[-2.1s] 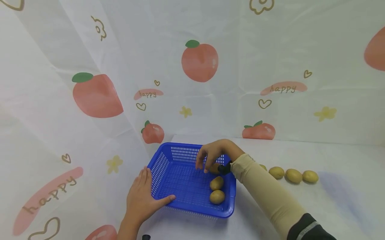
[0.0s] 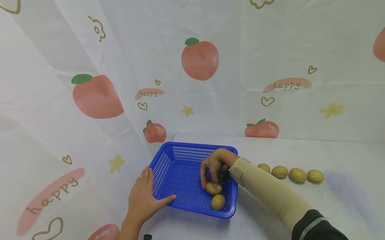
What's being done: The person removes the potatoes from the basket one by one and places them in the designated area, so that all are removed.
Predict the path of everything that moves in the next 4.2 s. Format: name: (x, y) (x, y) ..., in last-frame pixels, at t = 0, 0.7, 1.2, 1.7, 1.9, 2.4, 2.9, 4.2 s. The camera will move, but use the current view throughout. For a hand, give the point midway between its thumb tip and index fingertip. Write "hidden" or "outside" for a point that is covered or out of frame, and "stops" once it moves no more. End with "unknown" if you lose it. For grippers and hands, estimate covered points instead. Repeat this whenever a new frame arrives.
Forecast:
yellow potato: (214, 189) (203, 159) (240, 149) (271, 169) (276, 177) (283, 189) (285, 194) (286, 190)
right hand: (209, 190) (201, 160) (242, 149) (272, 168) (277, 175) (282, 187) (283, 190) (290, 186)

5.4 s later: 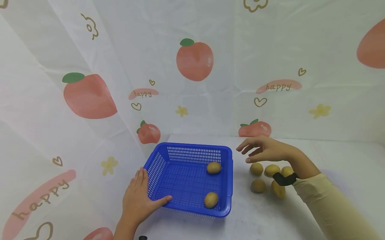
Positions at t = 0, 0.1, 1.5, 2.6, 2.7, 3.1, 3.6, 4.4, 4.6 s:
right hand: (242, 157) (237, 156) (195, 185) (204, 199) (205, 200) (208, 204) stops

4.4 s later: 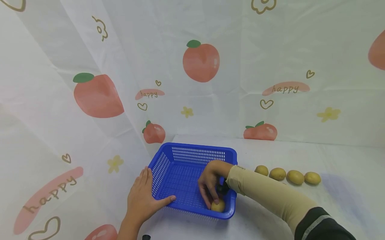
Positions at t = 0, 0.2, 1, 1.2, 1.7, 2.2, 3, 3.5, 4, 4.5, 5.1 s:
yellow potato: (218, 205) (217, 205) (201, 186) (202, 176) (226, 154) (261, 153) (302, 187) (308, 201) stops
right hand: (213, 208) (212, 208) (199, 186) (200, 177) (227, 154) (264, 153) (304, 187) (311, 199) (311, 198) (307, 191) (268, 164)

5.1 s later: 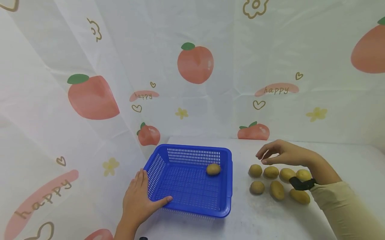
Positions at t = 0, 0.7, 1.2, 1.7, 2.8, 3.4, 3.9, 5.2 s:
yellow potato: (213, 169) (213, 169) (213, 169) (213, 169) (214, 175) (215, 181) (210, 185) (206, 178)
right hand: (261, 162) (213, 161) (197, 164) (198, 169) (209, 178) (208, 184) (203, 187) (200, 178)

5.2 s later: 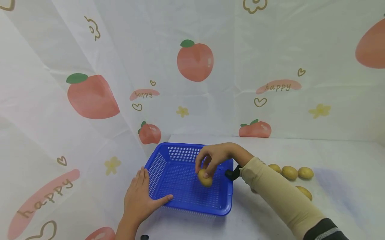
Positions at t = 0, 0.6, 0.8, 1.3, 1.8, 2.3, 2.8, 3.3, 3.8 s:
yellow potato: (205, 177) (211, 174) (214, 172) (236, 166) (274, 166) (307, 179) (321, 192) (320, 195) (318, 192)
right hand: (200, 178) (207, 173) (211, 172) (233, 165) (273, 166) (305, 177) (319, 188) (315, 189) (316, 187)

